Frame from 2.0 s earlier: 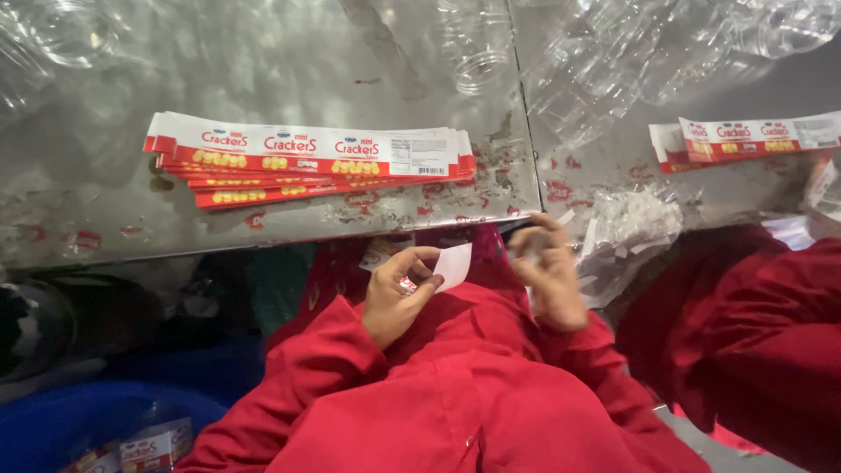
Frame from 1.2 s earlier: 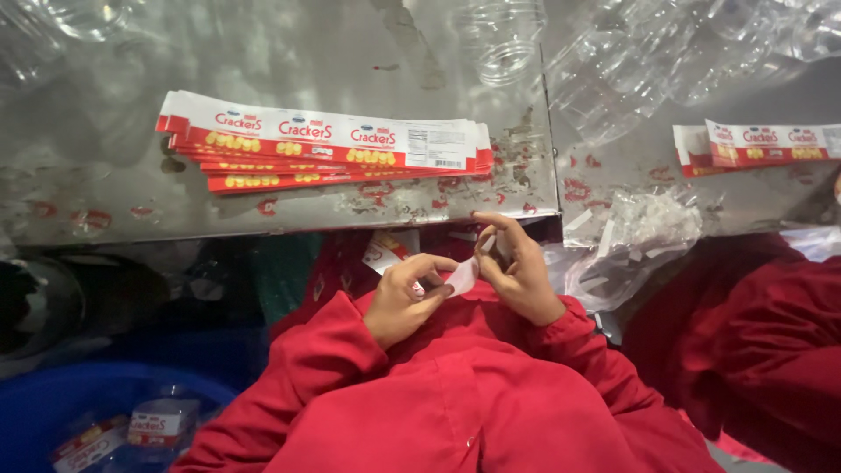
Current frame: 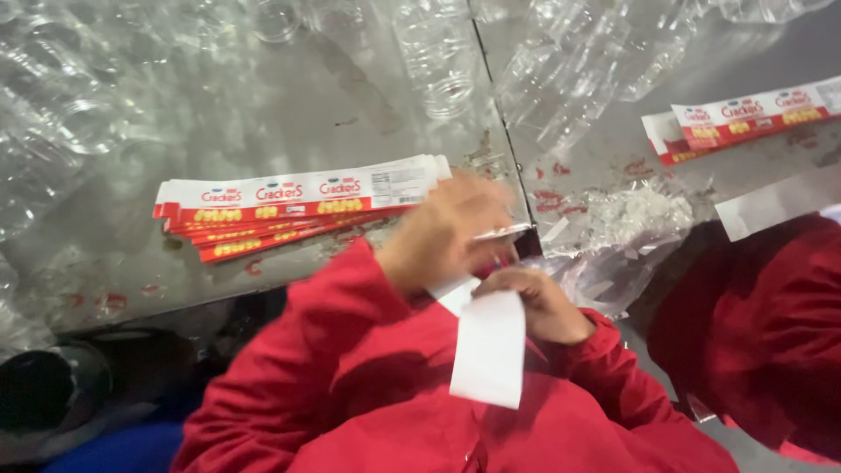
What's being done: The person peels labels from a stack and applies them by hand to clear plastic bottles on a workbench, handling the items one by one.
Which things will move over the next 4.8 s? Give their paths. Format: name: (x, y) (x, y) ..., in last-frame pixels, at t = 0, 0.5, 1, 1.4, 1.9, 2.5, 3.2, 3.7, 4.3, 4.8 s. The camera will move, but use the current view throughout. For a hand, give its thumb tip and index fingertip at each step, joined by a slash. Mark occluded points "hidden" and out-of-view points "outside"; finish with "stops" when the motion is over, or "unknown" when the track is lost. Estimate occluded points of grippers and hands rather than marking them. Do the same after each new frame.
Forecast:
red and white cracker label: (484, 328) (541, 302) (524, 294) (440, 298) (418, 320) (413, 270) (436, 264) (401, 276) hidden hidden
clear plastic jar: (438, 59) (446, 70) (393, 314) (405, 321) (404, 313) (402, 264) (429, 269) (393, 280) hidden hidden
red and white cracker label: (305, 197) (305, 197) (305, 197) (305, 197) (305, 197) (305, 197) (305, 197) (305, 197) (305, 197) (328, 210)
left hand: (497, 254)/(496, 235) (438, 137)/(437, 71) (382, 274)/(390, 247) (335, 286)/(378, 244) (380, 326)/(373, 249) (359, 282)/(358, 279) (420, 317)/(394, 297) (388, 343)/(357, 341) (329, 269)/(316, 243) (379, 236)/(376, 208)
right hand: (494, 314)/(478, 304) (540, 282)/(531, 268) (528, 265)/(524, 244) (475, 280)/(465, 265) (461, 307)/(453, 300) (425, 312)/(473, 250) (442, 284)/(439, 265) (441, 253)/(429, 220) (406, 314)/(391, 305) (415, 308)/(403, 298)

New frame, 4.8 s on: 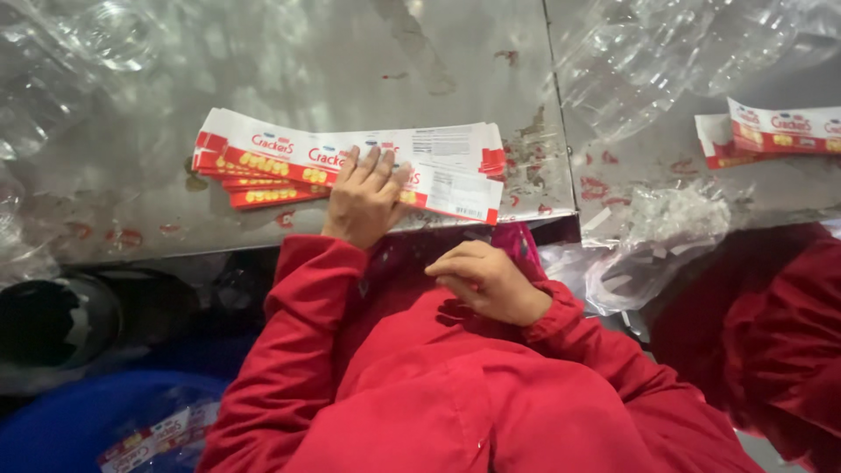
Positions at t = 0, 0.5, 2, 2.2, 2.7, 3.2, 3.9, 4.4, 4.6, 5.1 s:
red and white cracker label: (348, 167) (323, 158) (403, 225) (393, 211) (402, 220) (556, 253) (434, 264) (438, 250) (442, 248) (450, 248)
left hand: (400, 202)/(400, 171) (373, 176)/(375, 169) (428, 245)/(429, 234) (448, 263)/(444, 243) (411, 239)/(416, 247) (465, 296)/(455, 290) (441, 271)/(438, 271) (454, 280)/(453, 255) (456, 285)/(452, 264) (451, 288)/(453, 270)
right hand: (442, 281)/(432, 270) (433, 296)/(423, 285) (450, 276)/(449, 271) (448, 276)/(459, 274) (448, 287)/(445, 280) (600, 199)/(600, 229) (457, 294)/(450, 270) (449, 288)/(456, 279) stops

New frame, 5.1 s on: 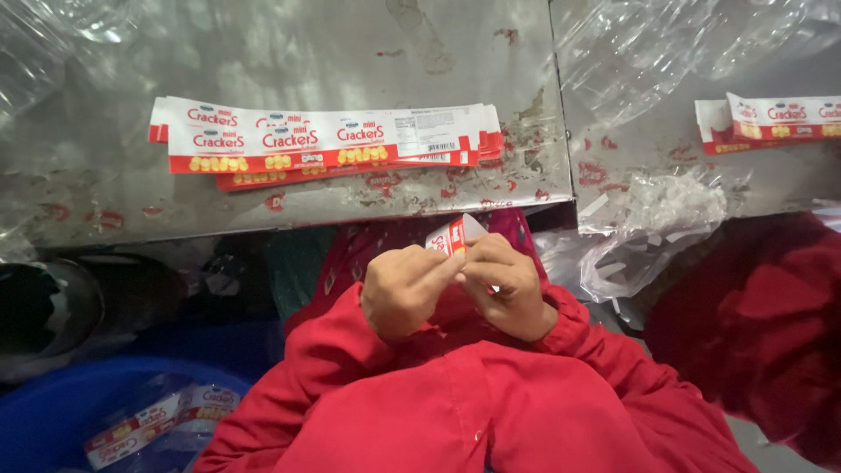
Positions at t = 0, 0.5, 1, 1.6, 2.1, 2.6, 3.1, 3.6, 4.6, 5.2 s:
red and white cracker label: (456, 238) (461, 243) (449, 325) (472, 279) (489, 278) (488, 275) (498, 247) (515, 217) (457, 267) (451, 250)
clear plastic jar: hidden hidden hidden outside outside outside (278, 222) (433, 260) (434, 255) (436, 272)
left hand: (455, 278)/(458, 259) (414, 239)/(410, 233) (438, 318)/(422, 311) (17, 303)/outside outside outside (203, 257)/(176, 159) (422, 248)/(412, 184) (411, 262)/(412, 187) (389, 246)/(388, 229)
right hand: (458, 276)/(462, 271) (480, 269)/(477, 262) (453, 305)/(435, 242) (514, 240)/(495, 228) (521, 238)/(510, 228) (521, 235)/(510, 225) (534, 225)/(526, 209) (547, 212)/(547, 199) (493, 253)/(484, 244) (481, 255)/(488, 194)

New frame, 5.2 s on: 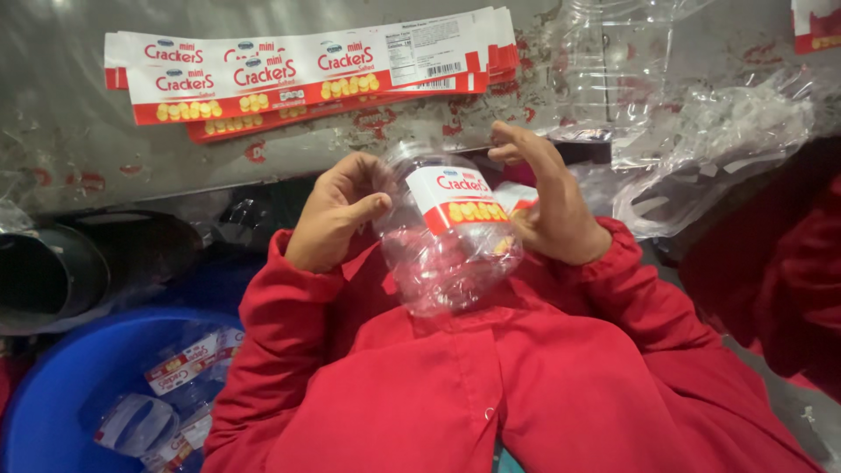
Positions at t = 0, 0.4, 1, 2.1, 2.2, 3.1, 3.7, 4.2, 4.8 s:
red and white cracker label: (463, 200) (467, 198) (479, 164) (490, 171) (483, 173) hidden hidden hidden hidden
clear plastic jar: (444, 230) (458, 207) (477, 188) (469, 179) (465, 181) hidden hidden hidden hidden
red and white cracker label: (297, 76) (297, 76) (297, 76) (297, 76) (297, 76) (296, 74) (416, 159) (416, 152) (387, 133)
left hand: (391, 197)/(390, 176) (374, 179)/(375, 194) (391, 222)/(374, 210) (440, 236)/(415, 223) (438, 245)/(410, 233) (376, 89)/(371, 58) (474, 211)/(447, 201) (456, 199)/(458, 183) (458, 203)/(453, 179)
right hand: (497, 203)/(506, 132) (487, 246)/(570, 212) (533, 236)/(584, 228) (503, 193)/(519, 174) (512, 192)/(582, 117) (615, 112)/(620, 97) (506, 186)/(538, 110) (475, 192)/(477, 139) (456, 214)/(455, 207)

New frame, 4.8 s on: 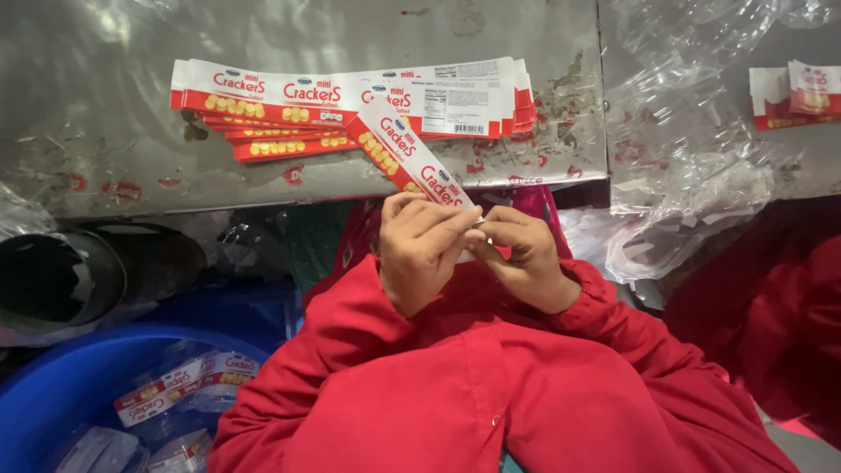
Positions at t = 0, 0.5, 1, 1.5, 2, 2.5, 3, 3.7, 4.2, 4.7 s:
red and white cracker label: (414, 164) (435, 195) (401, 217) (444, 241) (441, 236) (454, 227) (461, 301) (493, 302) (621, 287) (636, 275)
clear plastic jar: (677, 131) (677, 131) (677, 131) (677, 131) (677, 131) (677, 131) (677, 131) (677, 131) (677, 131) (492, 220)
left hand: (474, 232)/(472, 209) (437, 250)/(435, 249) (328, 191)/(327, 209) (441, 225)/(437, 204) (453, 236)/(446, 234) (446, 248)/(452, 243) (440, 261)/(429, 248) (40, 212)/outside (656, 105)/(655, 36) (470, 147)/(477, 149)
right hand: (469, 243)/(469, 236) (505, 239)/(505, 230) (658, 168)/(704, 152) (464, 249)/(466, 240) (458, 255)/(461, 249) (483, 237)/(490, 230) (452, 280)/(430, 254) (501, 249)/(497, 236) (600, 260)/(615, 243) (615, 258)/(635, 220)

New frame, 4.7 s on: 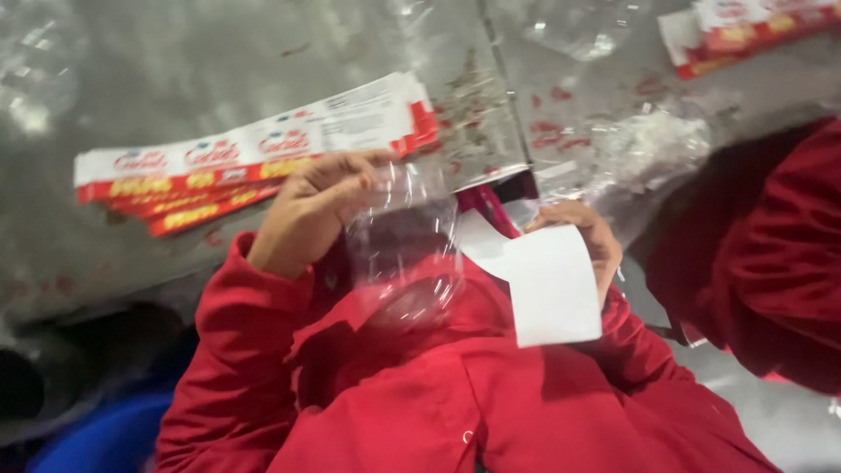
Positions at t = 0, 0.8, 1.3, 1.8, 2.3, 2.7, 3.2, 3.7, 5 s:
red and white cracker label: (539, 276) (447, 237) (398, 277) (392, 275) (376, 198) (352, 217) (409, 232) (428, 248) (402, 291)
clear plastic jar: (405, 247) (356, 283) (365, 278) (372, 270) (360, 253) (284, 188) (354, 236) (348, 266) (329, 3)
left hand: (369, 183)/(378, 183) (357, 253)/(339, 212) (323, 275)/(326, 201) (357, 280)/(341, 203) (278, 264)/(281, 258) (325, 264)/(284, 269) (383, 296)/(356, 292) (387, 316)/(377, 316) (421, 335)/(436, 241)
right hand: (535, 258)/(546, 217) (480, 218)/(479, 209) (440, 252)/(423, 243) (439, 267)/(426, 251) (420, 295)/(408, 235) (437, 312)/(420, 300) (450, 266)/(446, 248) (474, 238)/(468, 225) (434, 324)/(406, 314)

